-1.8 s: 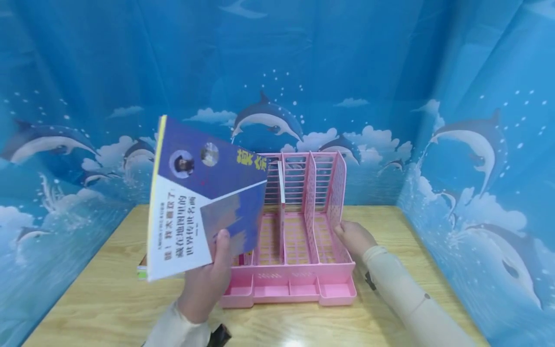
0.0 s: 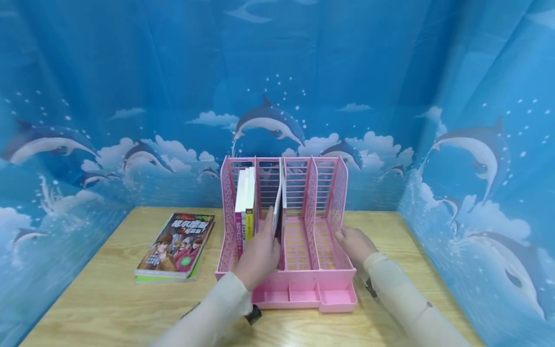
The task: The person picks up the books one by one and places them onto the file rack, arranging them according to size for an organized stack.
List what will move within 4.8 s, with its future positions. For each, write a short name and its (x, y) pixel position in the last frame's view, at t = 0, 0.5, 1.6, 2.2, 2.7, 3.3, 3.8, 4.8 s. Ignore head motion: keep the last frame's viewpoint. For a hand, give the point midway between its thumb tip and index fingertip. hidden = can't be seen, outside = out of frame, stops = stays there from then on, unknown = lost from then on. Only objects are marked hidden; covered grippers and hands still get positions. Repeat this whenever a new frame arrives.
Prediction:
large purple book with white band: (279, 207) (283, 208) (267, 218) stops
dark red cartoon book: (177, 244) (177, 244) (177, 244) (177, 244) (173, 246) (159, 212) (179, 225) (124, 214)
left hand: (276, 221) (283, 231) (165, 222) (154, 256) (146, 258) (151, 241) (172, 251) (161, 222)

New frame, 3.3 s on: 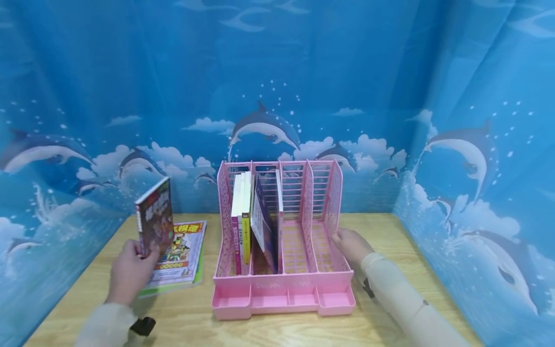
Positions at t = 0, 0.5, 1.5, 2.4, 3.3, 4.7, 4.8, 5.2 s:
dark red cartoon book: (156, 218) (177, 230) (123, 221) (303, 204) (311, 212) (310, 221) stops
left hand: (148, 248) (170, 257) (159, 228) (302, 228) (312, 233) (217, 236) (180, 229) (143, 264)

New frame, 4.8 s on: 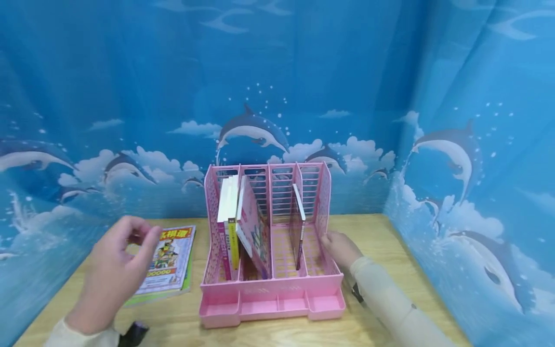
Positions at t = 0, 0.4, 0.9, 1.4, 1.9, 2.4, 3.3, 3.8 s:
lavender book with red and yellow title: (166, 258) (166, 258) (166, 258) (152, 264) (144, 221) (158, 228) (197, 245) (241, 223)
left hand: (162, 236) (128, 272) (134, 275) (135, 279) (134, 239) unknown

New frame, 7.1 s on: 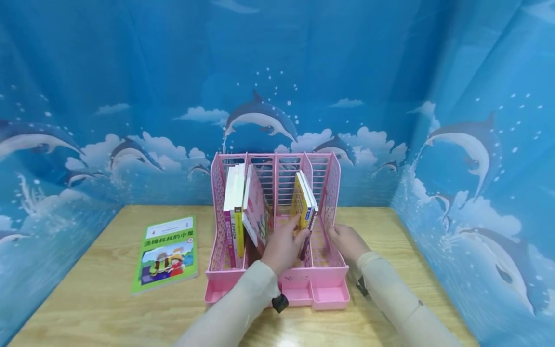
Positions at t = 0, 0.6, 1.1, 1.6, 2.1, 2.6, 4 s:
green picture book: (167, 254) (167, 254) (167, 254) (167, 254) (161, 262) (161, 271) (235, 204)

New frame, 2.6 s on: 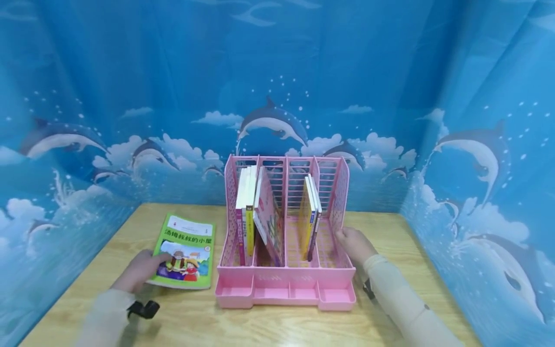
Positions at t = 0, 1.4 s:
green picture book: (184, 253) (249, 194)
left hand: (166, 258) (254, 222)

